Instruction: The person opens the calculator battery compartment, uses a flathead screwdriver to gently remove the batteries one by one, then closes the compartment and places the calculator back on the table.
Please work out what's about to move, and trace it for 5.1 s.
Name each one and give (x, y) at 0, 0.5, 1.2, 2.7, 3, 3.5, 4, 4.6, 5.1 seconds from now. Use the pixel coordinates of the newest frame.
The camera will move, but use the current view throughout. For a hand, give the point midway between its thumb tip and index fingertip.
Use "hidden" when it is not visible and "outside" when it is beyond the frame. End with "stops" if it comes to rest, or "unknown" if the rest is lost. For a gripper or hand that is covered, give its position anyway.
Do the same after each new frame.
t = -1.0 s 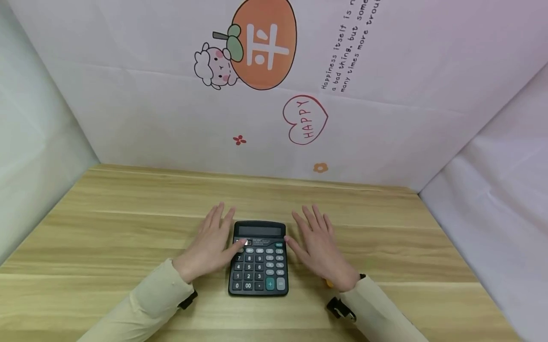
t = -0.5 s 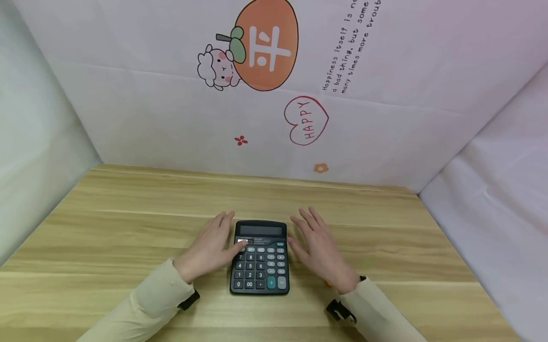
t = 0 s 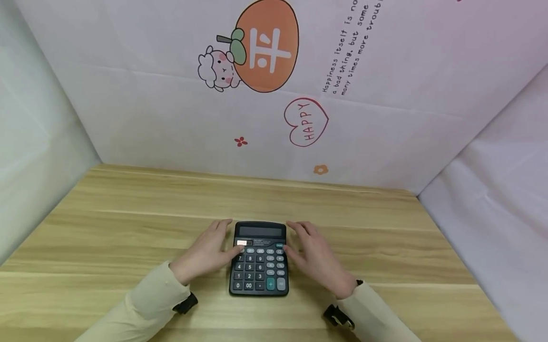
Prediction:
black desktop calculator: (259, 258) (259, 259) (259, 259) (261, 257) (263, 256) (264, 255) (265, 254) (266, 251) (262, 248)
left hand: (242, 232) (247, 243) (244, 249) (250, 249) (252, 242) (253, 236) (250, 232) (254, 238) (260, 242)
right hand: (291, 235) (289, 242) (285, 248) (281, 251) (280, 248) (278, 249) (277, 249) (275, 244) (273, 241)

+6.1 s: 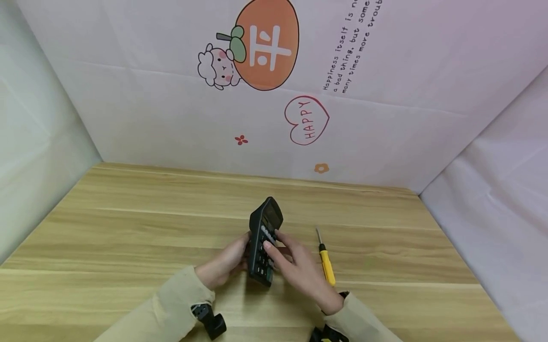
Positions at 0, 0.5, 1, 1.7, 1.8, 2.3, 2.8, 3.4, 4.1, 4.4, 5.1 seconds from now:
left hand: (265, 240) (269, 237) (268, 238) (269, 241) (269, 241) (265, 241) (270, 243) (262, 241) (256, 241) stops
right hand: (274, 237) (274, 235) (278, 233) (279, 234) (280, 234) (283, 233) (286, 234) (292, 237) (294, 242) stops

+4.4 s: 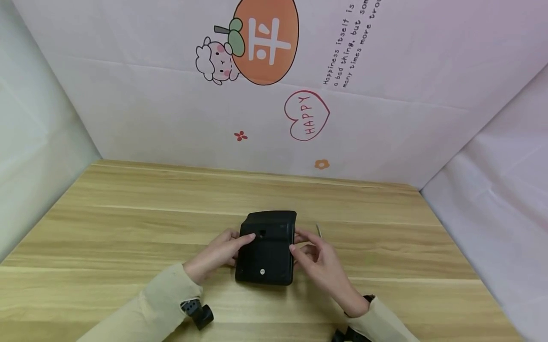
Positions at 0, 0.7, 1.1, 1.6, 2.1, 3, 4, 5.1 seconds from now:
left hand: (254, 238) (252, 238) (252, 239) (252, 244) (250, 248) (249, 250) stops

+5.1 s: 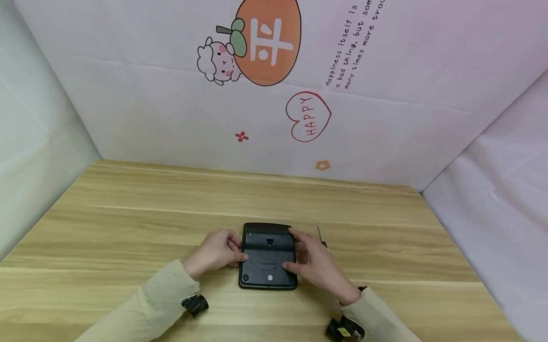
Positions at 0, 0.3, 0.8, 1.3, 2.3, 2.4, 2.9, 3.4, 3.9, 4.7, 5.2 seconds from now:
left hand: (249, 254) (249, 254) (251, 247) (261, 240) (276, 240) (277, 240) (275, 243) (276, 242) (276, 238) (275, 238) (268, 236)

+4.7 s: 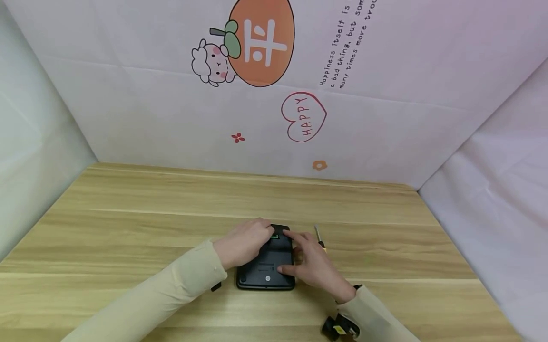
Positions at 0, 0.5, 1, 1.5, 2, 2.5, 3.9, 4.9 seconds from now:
black battery cover: hidden (262, 232) (249, 234) (238, 235) (231, 234) (226, 238) hidden (214, 237)
left hand: (271, 239) (265, 237) (253, 237) (242, 236) (231, 238) (225, 240) (237, 241) (262, 244)

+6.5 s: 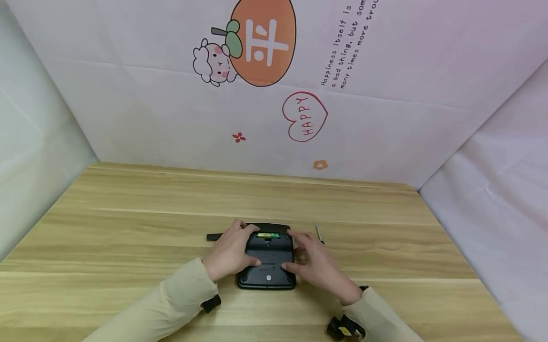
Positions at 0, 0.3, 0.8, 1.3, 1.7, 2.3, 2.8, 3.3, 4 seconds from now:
yellow-handled screwdriver: (320, 237) (320, 237) (320, 237) (323, 255) (323, 255) (322, 250) (318, 248) (311, 245) (305, 237)
right hand: (290, 247) (295, 244) (309, 246) (320, 250) (324, 251) (321, 246) (313, 243) (308, 244) (308, 237)

